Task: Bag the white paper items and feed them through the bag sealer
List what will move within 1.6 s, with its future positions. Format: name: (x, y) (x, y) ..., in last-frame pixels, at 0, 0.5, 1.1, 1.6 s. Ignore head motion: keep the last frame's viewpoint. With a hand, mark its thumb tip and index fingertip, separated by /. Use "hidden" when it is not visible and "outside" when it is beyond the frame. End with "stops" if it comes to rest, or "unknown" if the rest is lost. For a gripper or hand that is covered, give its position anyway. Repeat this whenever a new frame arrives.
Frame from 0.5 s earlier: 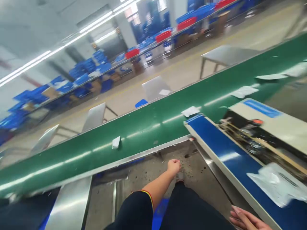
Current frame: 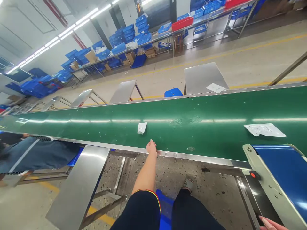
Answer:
white bagged paper packet: (142, 128) (158, 125) hidden hidden
left hand: (151, 139)/(154, 142) (157, 128)/(156, 130) outside unknown

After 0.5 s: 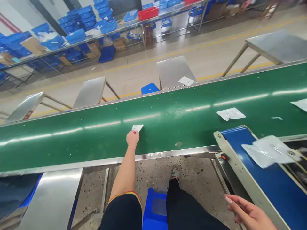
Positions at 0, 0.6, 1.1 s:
left hand: (137, 132)/(137, 134) outside outside
right hand: (227, 197)/(223, 198) outside unknown

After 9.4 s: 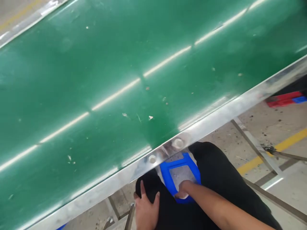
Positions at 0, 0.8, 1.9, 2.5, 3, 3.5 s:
blue plastic stool: (180, 176) (170, 185) hidden hidden hidden hidden
right hand: (173, 191)/(178, 189) (169, 188)/(170, 181) (181, 184)/(179, 179) (179, 183)/(178, 175) (180, 186)/(178, 178) (181, 187)/(179, 179)

